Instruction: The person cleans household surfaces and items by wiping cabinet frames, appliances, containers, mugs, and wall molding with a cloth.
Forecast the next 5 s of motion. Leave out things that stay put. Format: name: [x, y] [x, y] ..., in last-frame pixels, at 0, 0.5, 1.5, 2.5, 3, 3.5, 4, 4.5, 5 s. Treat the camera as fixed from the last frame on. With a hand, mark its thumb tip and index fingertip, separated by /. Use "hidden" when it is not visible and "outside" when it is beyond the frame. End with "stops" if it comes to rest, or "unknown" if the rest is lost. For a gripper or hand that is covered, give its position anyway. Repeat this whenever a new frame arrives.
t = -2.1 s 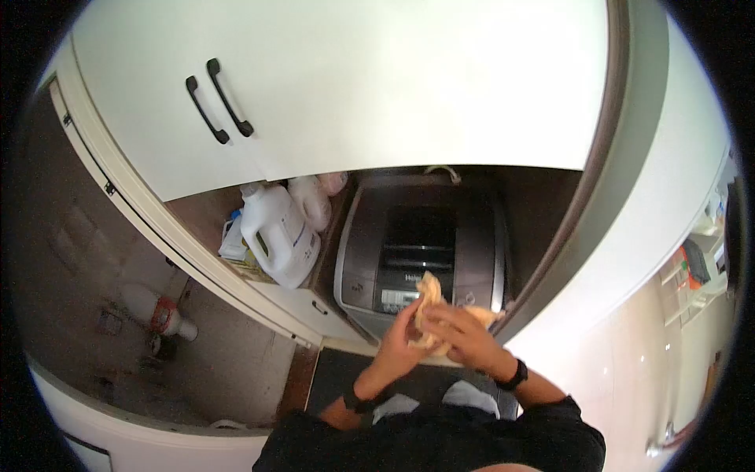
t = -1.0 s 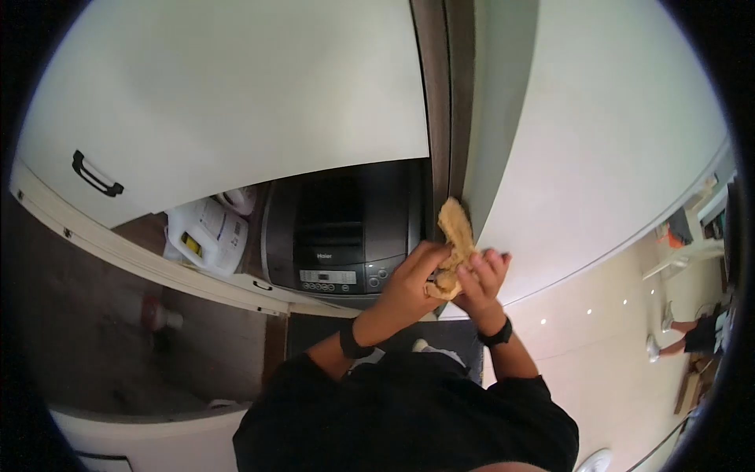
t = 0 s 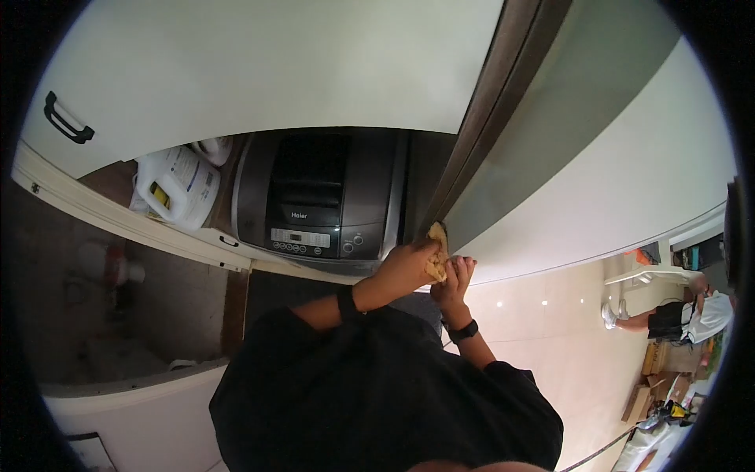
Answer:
yellow-orange cleaning cloth: [438, 251] [469, 228] [430, 235] [559, 258] [522, 269] [592, 260] [613, 267] [580, 273] [603, 267]
left hand: [440, 275]/[438, 250] [461, 264]/[457, 231] [409, 270]/[417, 240] [548, 284]/[560, 258] [517, 288]/[518, 271] [584, 275]/[591, 259] [604, 282]/[605, 266] [581, 288]/[576, 274] [599, 287]/[603, 261]
right hand: [434, 269]/[442, 260] [443, 249]/[487, 245] [417, 249]/[446, 247] [557, 257]/[591, 257] [521, 277]/[536, 266] [591, 272]/[600, 267] [618, 280]/[636, 254] [587, 283]/[591, 255] [610, 260]/[609, 239]

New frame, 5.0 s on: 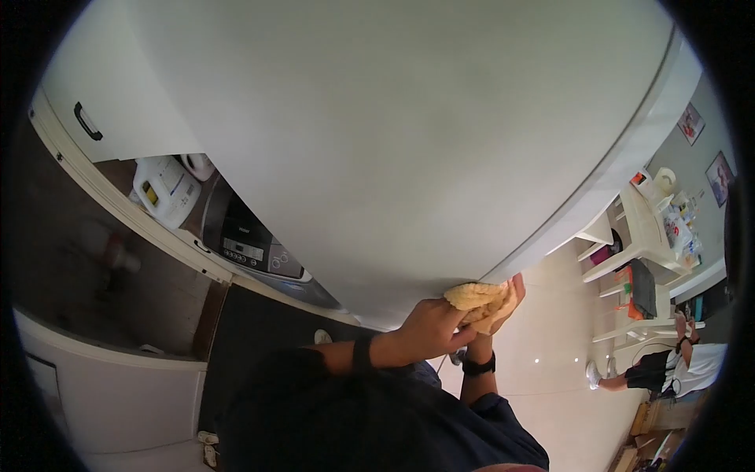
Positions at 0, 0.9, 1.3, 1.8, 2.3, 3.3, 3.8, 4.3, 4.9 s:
yellow-orange cleaning cloth: [484, 302] [483, 295] [389, 291] [321, 268] [449, 299] [517, 260] [488, 231] [506, 188] [494, 214]
left hand: [472, 326]/[478, 293] [462, 315]/[473, 292] [386, 306]/[383, 293] [330, 290]/[325, 273] [444, 323]/[441, 298] [541, 284]/[515, 259] [511, 247]/[489, 233] [526, 189]/[502, 186] [510, 217]/[495, 220]
right hand: [496, 294]/[507, 271] [466, 305]/[516, 279] [383, 298]/[395, 294] [325, 287]/[313, 279] [451, 324]/[458, 319] [524, 276]/[527, 227] [489, 251]/[489, 208] [517, 200]/[516, 170] [504, 220]/[502, 204]

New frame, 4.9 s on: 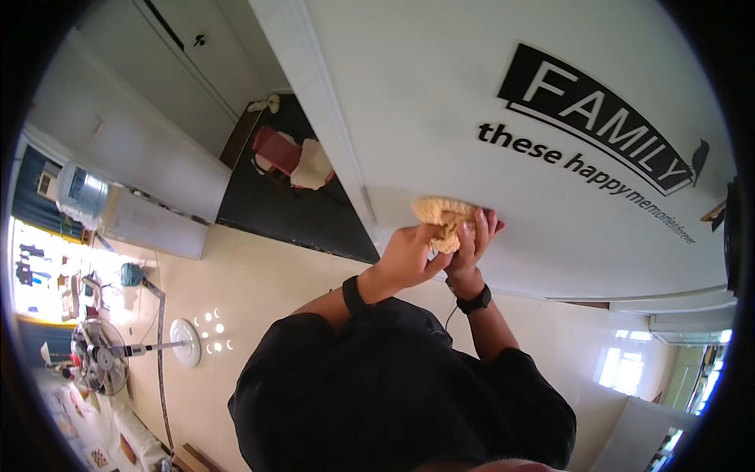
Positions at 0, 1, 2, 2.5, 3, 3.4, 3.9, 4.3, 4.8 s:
yellow-orange cleaning cloth: [446, 219] [363, 192] [273, 222] [164, 212] [117, 215] [100, 215] [97, 217] [100, 197] [101, 194]
left hand: [449, 254]/[441, 223] [376, 220]/[362, 202] [264, 238]/[275, 222] [162, 219]/[159, 211] [118, 218]/[114, 213] [103, 217]/[99, 218] [98, 219]/[95, 217] [102, 200]/[100, 198] [102, 196]/[101, 195]
right hand: [442, 237]/[456, 222] [366, 221]/[370, 203] [270, 237]/[282, 212] [165, 216]/[163, 207] [115, 219]/[115, 213] [100, 213]/[97, 209] [100, 216]/[95, 216] [103, 198]/[99, 195] [103, 195]/[102, 193]

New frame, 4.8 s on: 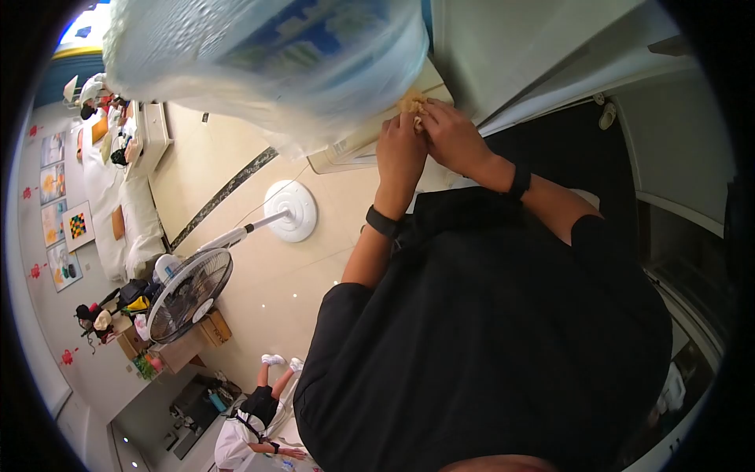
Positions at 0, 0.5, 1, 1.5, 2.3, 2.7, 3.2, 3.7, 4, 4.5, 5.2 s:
yellow-orange cleaning cloth: [414, 106] [308, 171] [280, 143] [286, 159] [277, 137] [260, 119] [270, 134] [255, 117] [253, 111] [242, 83] [262, 44]
left hand: [418, 129]/[414, 118] [313, 189]/[307, 179] [277, 160]/[275, 146] [285, 171]/[285, 158] [274, 148]/[276, 134] [253, 121]/[254, 117] [262, 137]/[265, 129] [253, 116]/[255, 112] [250, 111]/[253, 107] [241, 96]/[243, 79] [259, 52]/[267, 39]
right hand: [426, 133]/[423, 116] [320, 188]/[313, 171] [288, 160]/[291, 143] [289, 178]/[292, 158] [270, 154]/[277, 133] [258, 132]/[266, 117] [263, 149]/[274, 131] [252, 129]/[260, 117] [251, 125]/[258, 118] [246, 101]/[247, 84] [252, 52]/[261, 38]

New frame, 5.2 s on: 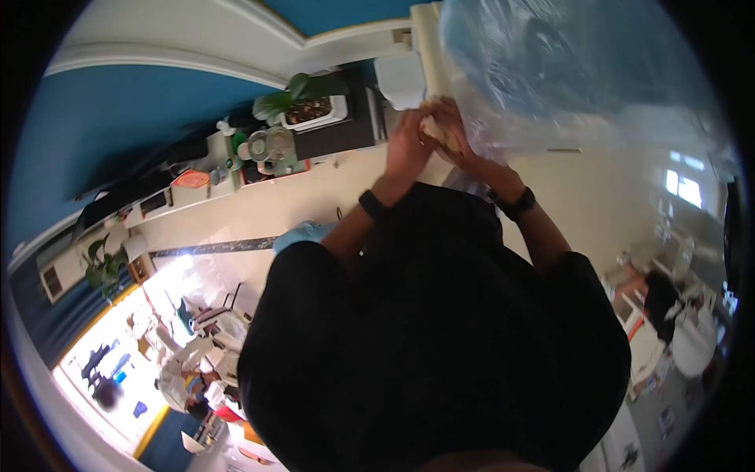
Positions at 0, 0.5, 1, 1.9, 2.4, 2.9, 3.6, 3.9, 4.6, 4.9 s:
yellow-orange cleaning cloth: [434, 123] [440, 136] [437, 127] [434, 138] [369, 244] [318, 156] [319, 140] [357, 134] [311, 148] [335, 138]
left hand: [435, 139]/[432, 112] [433, 149]/[440, 125] [435, 136]/[441, 116] [431, 169]/[432, 154] [364, 242]/[368, 239] [318, 155]/[324, 155] [314, 151]/[311, 145] [354, 141]/[351, 136] [312, 155]/[307, 154] [333, 148]/[328, 145]
right hand: [433, 144]/[433, 114] [438, 158]/[442, 127] [441, 142]/[445, 114] [430, 156]/[436, 141] [363, 254]/[374, 237] [318, 175]/[317, 157] [314, 158]/[313, 146] [350, 146]/[352, 138] [313, 158]/[311, 150] [333, 149]/[333, 143]

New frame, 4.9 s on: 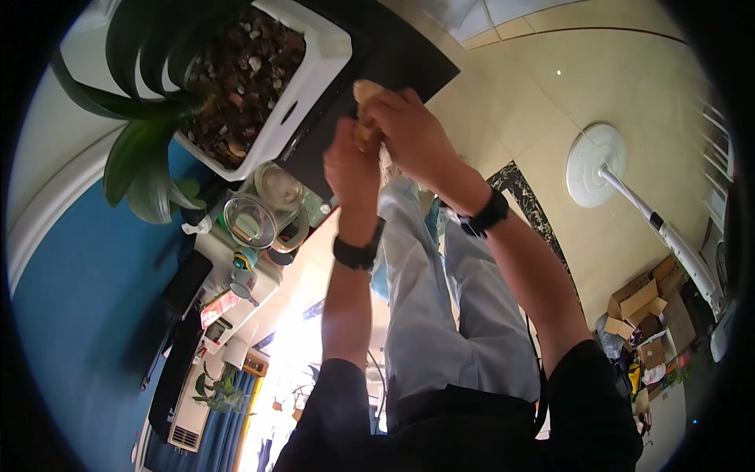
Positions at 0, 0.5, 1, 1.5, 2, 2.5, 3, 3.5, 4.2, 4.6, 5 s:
yellow-orange cleaning cloth: [366, 109] [410, 36] [351, 151] [320, 167] [364, 158] [330, 208] [333, 217] [337, 223] [341, 258] [341, 252] [347, 246]
left hand: [376, 131]/[359, 133] [420, 61]/[399, 58] [361, 186]/[348, 188] [334, 191]/[324, 186] [377, 185]/[367, 169] [347, 211]/[329, 209] [348, 211]/[316, 209] [343, 220]/[323, 218] [342, 261]/[343, 260] [333, 261]/[328, 257] [299, 253]/[266, 261]
right hand: [382, 134]/[372, 121] [429, 61]/[417, 45] [365, 181]/[352, 171] [330, 198]/[329, 187] [381, 191]/[372, 183] [337, 212]/[326, 197] [346, 212]/[338, 208] [351, 228]/[344, 226] [345, 268]/[328, 259] [345, 256]/[331, 250] [353, 248]/[338, 245]

